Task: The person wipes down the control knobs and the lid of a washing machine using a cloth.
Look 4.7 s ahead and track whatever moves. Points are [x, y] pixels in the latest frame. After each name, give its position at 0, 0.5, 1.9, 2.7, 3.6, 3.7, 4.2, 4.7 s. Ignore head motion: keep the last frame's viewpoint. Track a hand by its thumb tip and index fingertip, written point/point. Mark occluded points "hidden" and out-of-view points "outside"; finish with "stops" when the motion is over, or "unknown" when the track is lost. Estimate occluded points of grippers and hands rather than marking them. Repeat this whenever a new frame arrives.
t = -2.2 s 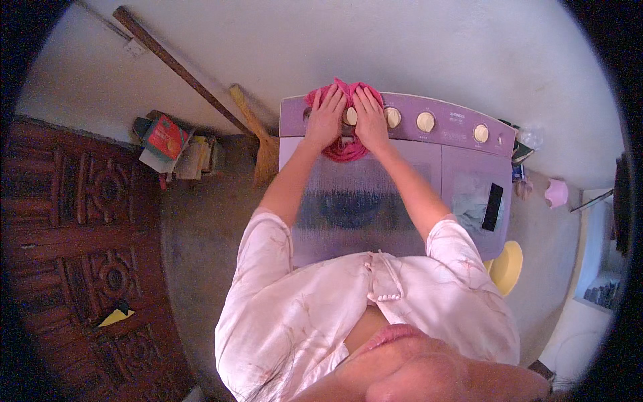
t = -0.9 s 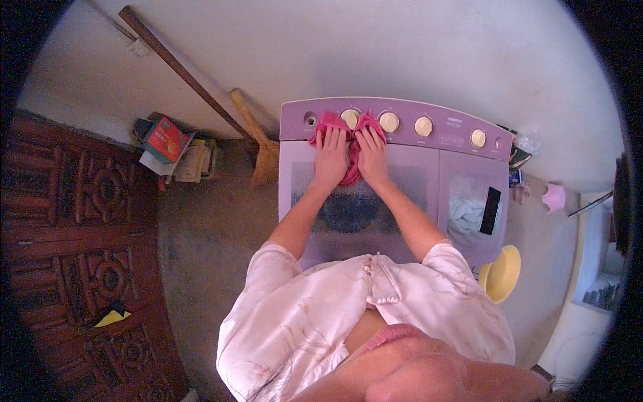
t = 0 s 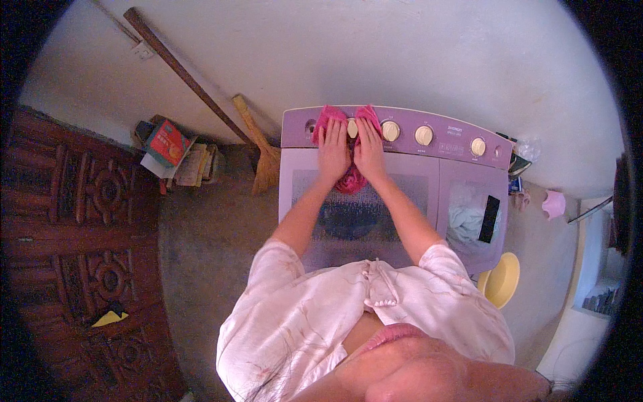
pink cloth: [350, 161] [349, 168] [353, 163] [348, 155] [351, 166] [355, 192] [386, 162] [384, 160]
left hand: [343, 135]/[341, 112] [344, 156]/[340, 137] [349, 156]/[341, 138] [346, 138]/[336, 114] [348, 154]/[339, 133] [352, 184]/[344, 164] [387, 152]/[378, 128] [386, 144]/[385, 119]
right hand: [359, 141]/[359, 115] [359, 160]/[359, 137] [360, 153]/[362, 130] [355, 132]/[357, 108] [361, 161]/[361, 140] [363, 192]/[364, 171] [391, 147]/[399, 123] [394, 145]/[398, 120]

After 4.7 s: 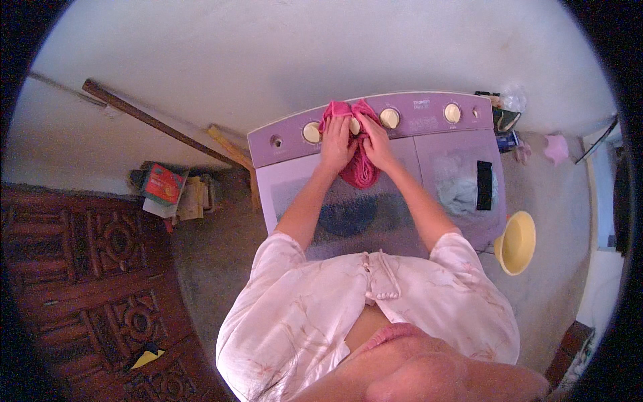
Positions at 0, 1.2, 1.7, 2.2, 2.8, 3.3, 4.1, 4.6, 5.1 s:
pink cloth: [358, 153] [356, 155] [358, 164] [357, 166] [356, 193] [352, 216] [354, 200] [348, 226] [348, 258]
left hand: [356, 137]/[348, 112] [347, 141]/[342, 116] [356, 154]/[347, 135] [347, 155]/[338, 136] [344, 172]/[331, 153] [334, 179]/[327, 161] [345, 167]/[334, 149] [312, 196]/[297, 183] [314, 237]/[295, 224]
right hand: [365, 135]/[360, 110] [360, 134]/[353, 108] [363, 153]/[365, 130] [365, 158]/[363, 135] [369, 170]/[370, 150] [362, 173]/[358, 154] [355, 174]/[352, 155] [387, 183]/[394, 164] [399, 226]/[405, 207]

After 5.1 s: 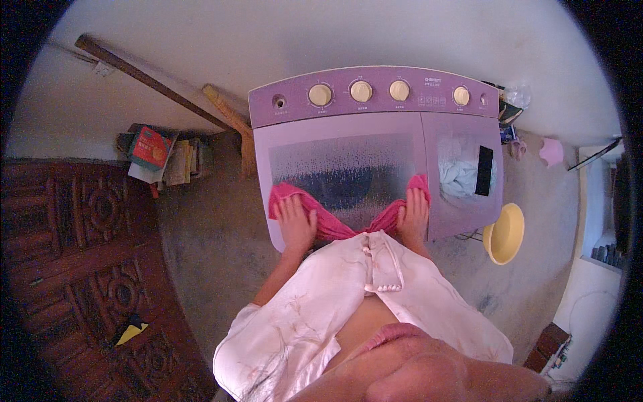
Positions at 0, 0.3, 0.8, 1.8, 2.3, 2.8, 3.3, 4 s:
pink cloth: [347, 231] [347, 181] [349, 216] [354, 169] [352, 205] [349, 230] [353, 156] [356, 162]
left hand: [312, 207]/[293, 193] [320, 139]/[304, 122] [303, 202]/[288, 185] [351, 140]/[343, 118] [312, 171]/[297, 151] [322, 212]/[313, 190] [349, 144]/[344, 123] [354, 145]/[349, 123]
right hand: [400, 201]/[407, 183] [373, 136]/[378, 116] [407, 197]/[413, 178] [356, 140]/[354, 119] [397, 171]/[404, 151] [387, 210]/[388, 190] [353, 150]/[352, 129] [357, 156]/[355, 136]

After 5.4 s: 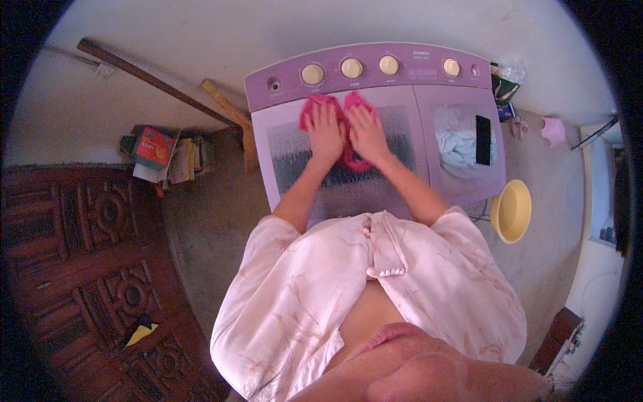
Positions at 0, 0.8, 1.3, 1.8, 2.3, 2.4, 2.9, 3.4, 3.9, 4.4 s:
pink cloth: [350, 149] [338, 154] [338, 152] [348, 207] [349, 188] [341, 210] [347, 146] [344, 155] [354, 209] [349, 189]
left hand: [340, 121]/[328, 102] [334, 151]/[326, 128] [303, 117]/[283, 101] [308, 184]/[291, 162] [340, 176]/[335, 152] [327, 193]/[320, 168] [344, 140]/[338, 117] [309, 121]/[291, 103] [311, 189]/[296, 166] [340, 176]/[333, 150]
right hand: [353, 129]/[352, 109] [341, 158]/[335, 137] [367, 111]/[370, 91] [400, 174]/[402, 154] [362, 173]/[356, 152] [384, 184]/[380, 164] [350, 141]/[344, 120] [370, 110]/[374, 90] [405, 176]/[408, 156] [364, 172]/[358, 151]

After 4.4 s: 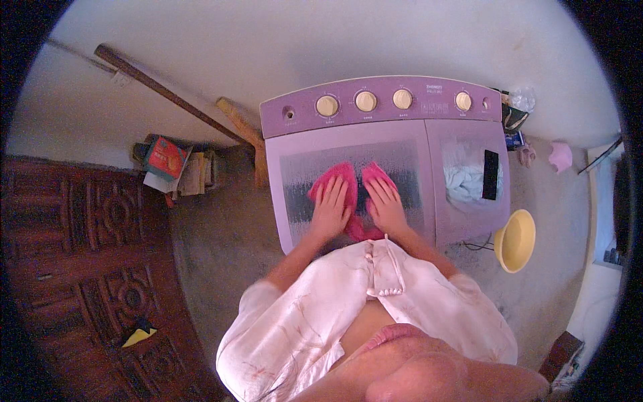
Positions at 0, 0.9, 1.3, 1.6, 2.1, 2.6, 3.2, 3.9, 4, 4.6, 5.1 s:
pink cloth: [357, 219] [363, 232] [356, 198] [357, 208] [355, 240] [354, 171] [354, 182] [358, 184] [355, 177] [358, 170] [360, 198]
left hand: [348, 205]/[343, 179] [321, 202]/[306, 182] [349, 191]/[345, 168] [314, 180]/[296, 163] [338, 216]/[329, 192] [351, 166]/[346, 145] [337, 151]/[326, 130] [342, 151]/[334, 132] [352, 169]/[349, 148] [348, 154]/[341, 133] [320, 172]/[303, 154]
right hand: [372, 202]/[368, 182] [410, 196]/[418, 175] [366, 190]/[360, 171] [403, 183]/[411, 162] [388, 215]/[389, 194] [360, 169]/[357, 149] [372, 146]/[375, 125] [374, 147]/[376, 127] [363, 169]/[360, 149] [371, 151]/[372, 130] [402, 172]/[409, 152]

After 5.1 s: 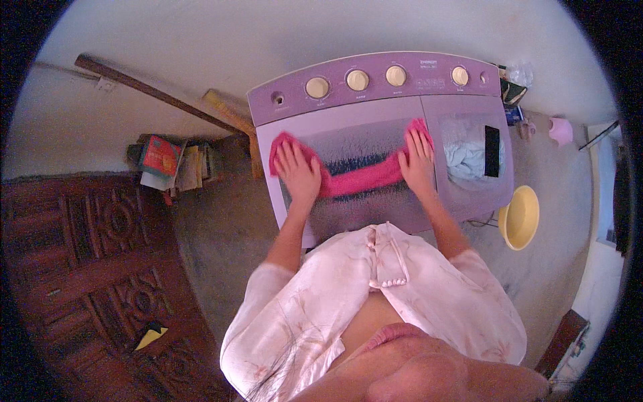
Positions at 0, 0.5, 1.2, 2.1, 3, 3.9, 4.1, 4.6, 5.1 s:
pink cloth: [358, 181] [358, 197] [341, 204] [361, 187] [373, 199] [361, 150] [349, 214] [360, 187] [376, 150]
left hand: [315, 158]/[296, 141] [326, 139]/[311, 121] [315, 157]/[305, 138] [358, 203]/[358, 185] [346, 198]/[351, 178] [366, 151]/[373, 135] [332, 169]/[329, 149] [363, 200]/[366, 181] [377, 159]/[389, 143]
right hand: [400, 153]/[406, 132] [393, 187]/[393, 167] [376, 201]/[367, 183] [358, 163]/[344, 149] [399, 155]/[396, 135] [346, 205]/[330, 191] [394, 192]/[387, 173] [347, 162]/[332, 149] [342, 209]/[328, 195]

